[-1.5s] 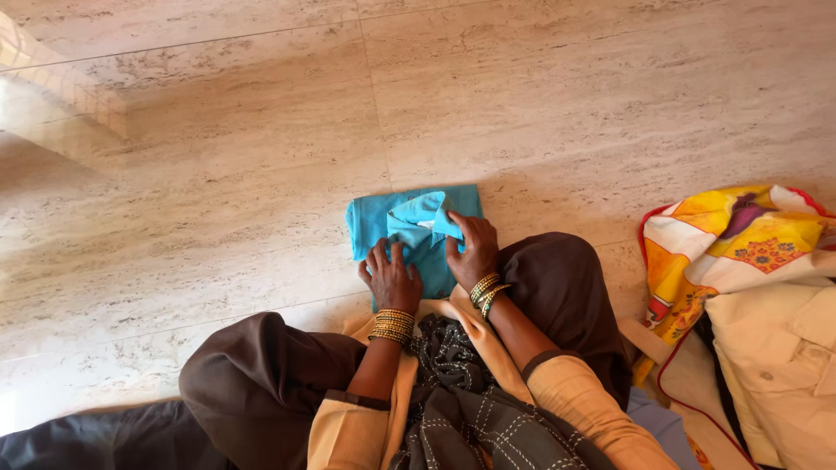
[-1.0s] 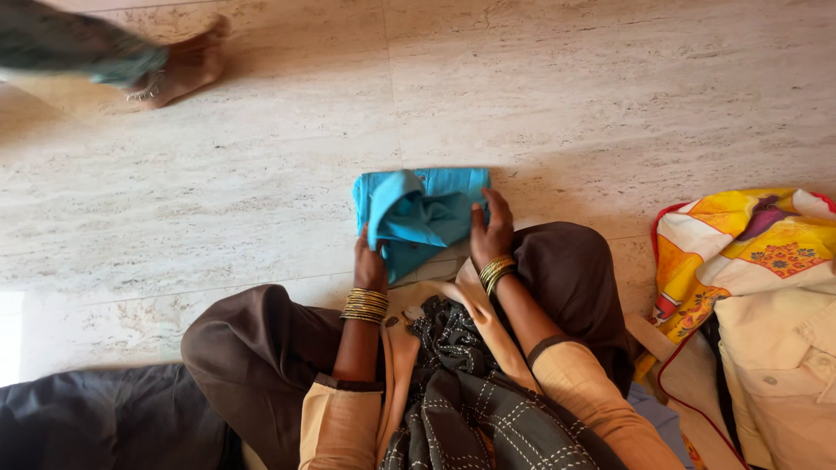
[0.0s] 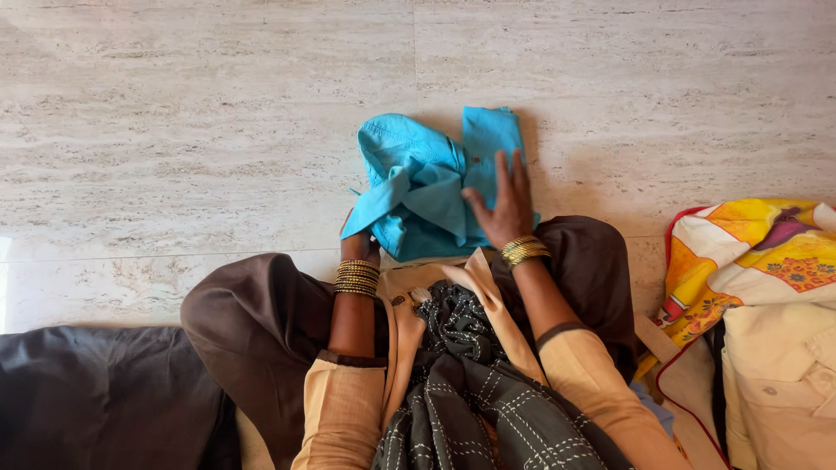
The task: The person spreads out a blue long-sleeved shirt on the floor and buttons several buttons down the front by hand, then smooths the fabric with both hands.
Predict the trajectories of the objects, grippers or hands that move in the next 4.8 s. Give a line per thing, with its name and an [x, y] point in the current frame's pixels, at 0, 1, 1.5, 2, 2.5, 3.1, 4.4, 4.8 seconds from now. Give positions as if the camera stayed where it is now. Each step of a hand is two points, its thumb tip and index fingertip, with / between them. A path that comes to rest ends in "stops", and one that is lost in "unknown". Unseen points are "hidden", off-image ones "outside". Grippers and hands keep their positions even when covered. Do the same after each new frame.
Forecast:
blue long-sleeved shirt: [438, 189] [426, 197] [417, 192] [420, 211] [385, 145] [373, 171] [346, 165] [345, 163]
left hand: [361, 208]/[368, 202] [360, 200]/[321, 202] [279, 232]/[296, 249] [330, 219]/[349, 214] [247, 187]/[248, 191] [324, 241]/[297, 203] [417, 199]/[415, 207] [429, 198]/[424, 205]
right hand: [465, 189]/[502, 144] [474, 212]/[504, 176] [591, 159]/[581, 160] [551, 191]/[550, 188] [558, 152]/[587, 135] [482, 250]/[482, 247] [422, 198]/[425, 196] [427, 188]/[426, 178]

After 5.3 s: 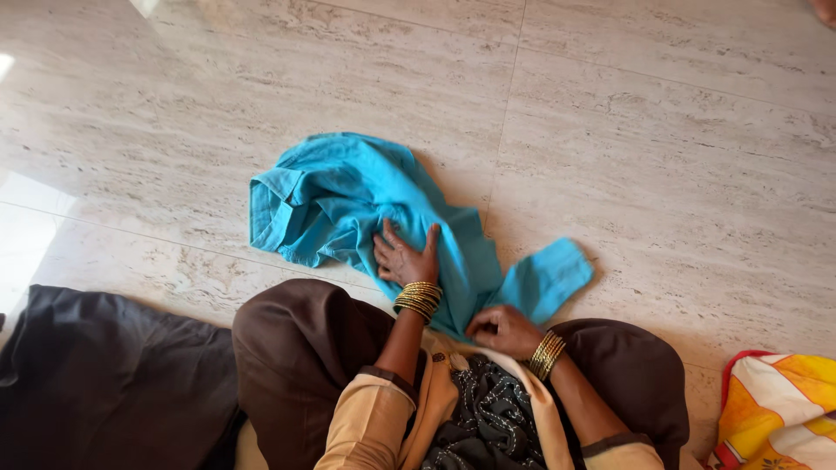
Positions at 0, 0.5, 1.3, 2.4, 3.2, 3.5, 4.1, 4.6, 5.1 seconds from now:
blue long-sleeved shirt: [411, 225] [440, 245] [516, 204] [487, 209] [487, 212] [489, 210] [496, 207] [485, 214] [488, 212]
left hand: [430, 230]/[391, 218] [466, 303]/[469, 295] [398, 171]/[357, 150] [445, 254]/[432, 247] [443, 246]/[441, 245] [446, 242]/[442, 242] [430, 225]/[427, 215] [397, 217]/[390, 209] [410, 214]/[404, 215]
right hand: [475, 340]/[470, 336] [487, 229]/[506, 204] [701, 142]/[759, 116] [463, 240]/[460, 234] [454, 248]/[455, 248] [457, 244]/[459, 244] [479, 226]/[477, 215] [514, 216]/[514, 212] [463, 235]/[469, 233]

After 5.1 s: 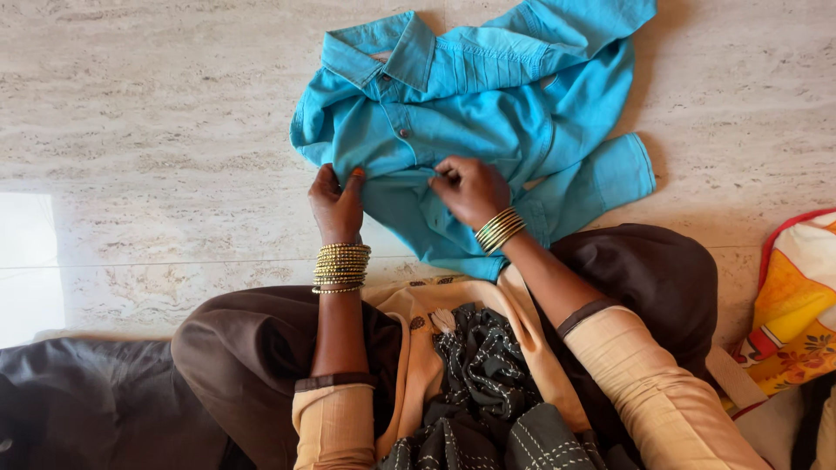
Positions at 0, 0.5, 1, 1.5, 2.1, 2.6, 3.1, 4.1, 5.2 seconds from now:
blue long-sleeved shirt: [455, 141] [440, 145] [429, 168] [435, 150] [435, 158] [433, 166] [437, 133] [463, 143] [444, 141]
left hand: [361, 167]/[354, 169] [299, 159]/[278, 152] [386, 176]/[353, 169] [395, 178]/[394, 174] [409, 189]/[406, 185] [345, 153]/[321, 147] [286, 108]/[254, 91] [410, 208]/[406, 207] [416, 173]/[411, 175]
right hand: [429, 181]/[437, 174] [467, 143]/[467, 144] [455, 153]/[461, 122] [411, 186]/[410, 180] [415, 186]/[419, 182] [453, 133]/[467, 115] outside [431, 216]/[421, 208] [423, 176]/[422, 176]

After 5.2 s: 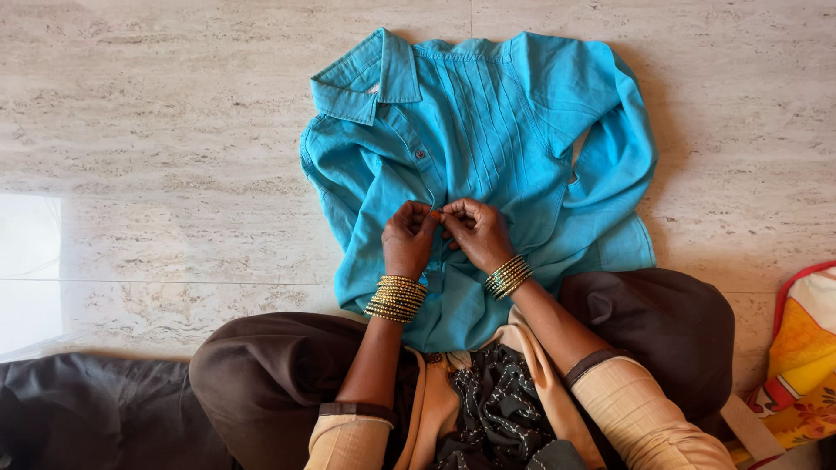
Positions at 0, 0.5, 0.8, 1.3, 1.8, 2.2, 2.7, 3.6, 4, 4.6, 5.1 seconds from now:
blue long-sleeved shirt: [464, 183] [465, 182] [461, 180] [460, 182] [456, 208] [466, 202] [462, 194] [477, 196] [471, 186] [490, 207] [469, 99]
left hand: [435, 213]/[431, 214] [434, 210]/[429, 210] [434, 213]/[430, 211] [443, 221]/[442, 217] [408, 209]/[391, 204] [421, 219]/[406, 219] [429, 218]/[422, 218] [426, 225]/[423, 221] [382, 194]/[367, 192] [398, 222]/[366, 208] [374, 176]/[342, 170]
right hand: [442, 216]/[441, 215] [444, 213]/[441, 214] [441, 212]/[441, 211] [440, 204]/[439, 206] [429, 257]/[432, 248] [432, 220]/[427, 203] [436, 215]/[434, 208] [450, 217]/[446, 211] [507, 174]/[524, 143] [551, 176]/[592, 134] [539, 117]/[578, 70]

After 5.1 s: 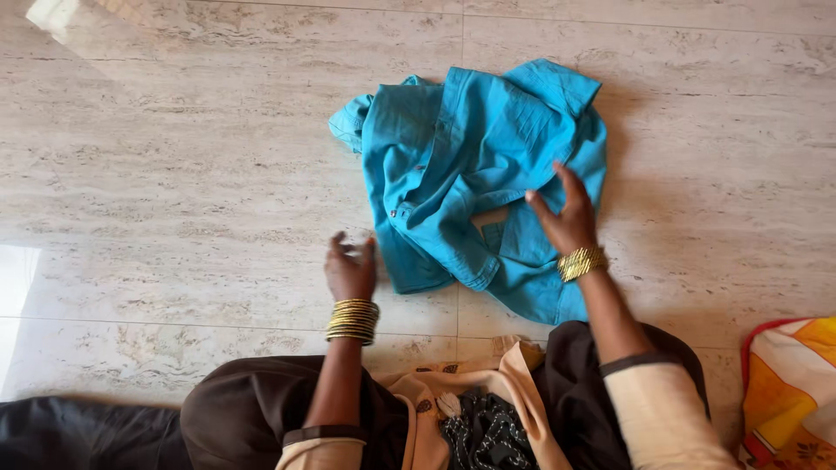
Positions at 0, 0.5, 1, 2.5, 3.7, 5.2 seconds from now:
blue long-sleeved shirt: [464, 176] [459, 177] [468, 205] [433, 173] [470, 164] [417, 176]
left hand: [374, 238]/[344, 231] [309, 257]/[297, 251] [450, 338]/[445, 322] [428, 276]/[422, 269] [177, 253]/[179, 249] [385, 247]/[376, 251]
right hand: [526, 195]/[558, 159] [550, 236]/[562, 212] [487, 294]/[495, 280] [522, 226]/[531, 221] [591, 195]/[585, 192] [488, 230]/[508, 234]

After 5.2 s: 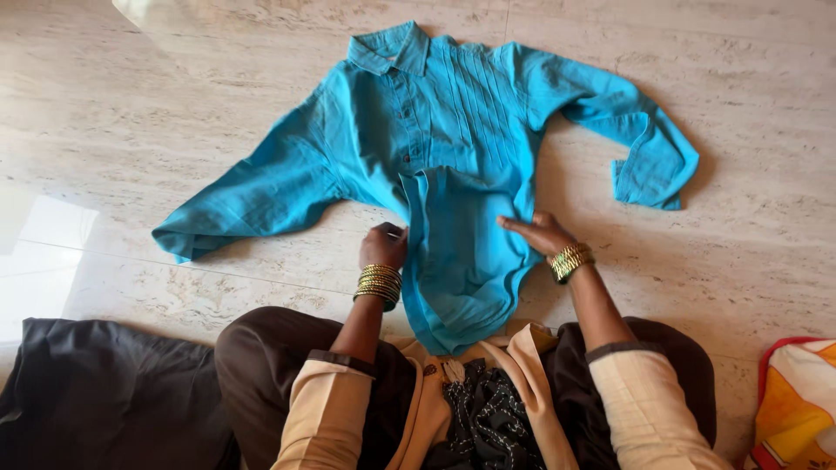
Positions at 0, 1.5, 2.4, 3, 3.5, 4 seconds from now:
blue long-sleeved shirt: [444, 170] [444, 207] [466, 230] [473, 237] [458, 239] [453, 215]
left hand: [408, 230]/[400, 235] [408, 200]/[377, 169] [487, 295]/[460, 239] [478, 279]/[451, 246] [396, 185]/[355, 164] [419, 175]/[390, 143]
right hand: [503, 223]/[521, 230] [488, 188]/[502, 158] [541, 222]/[577, 197] [551, 200]/[582, 179] [656, 155]/[692, 147] [462, 186]/[483, 146]

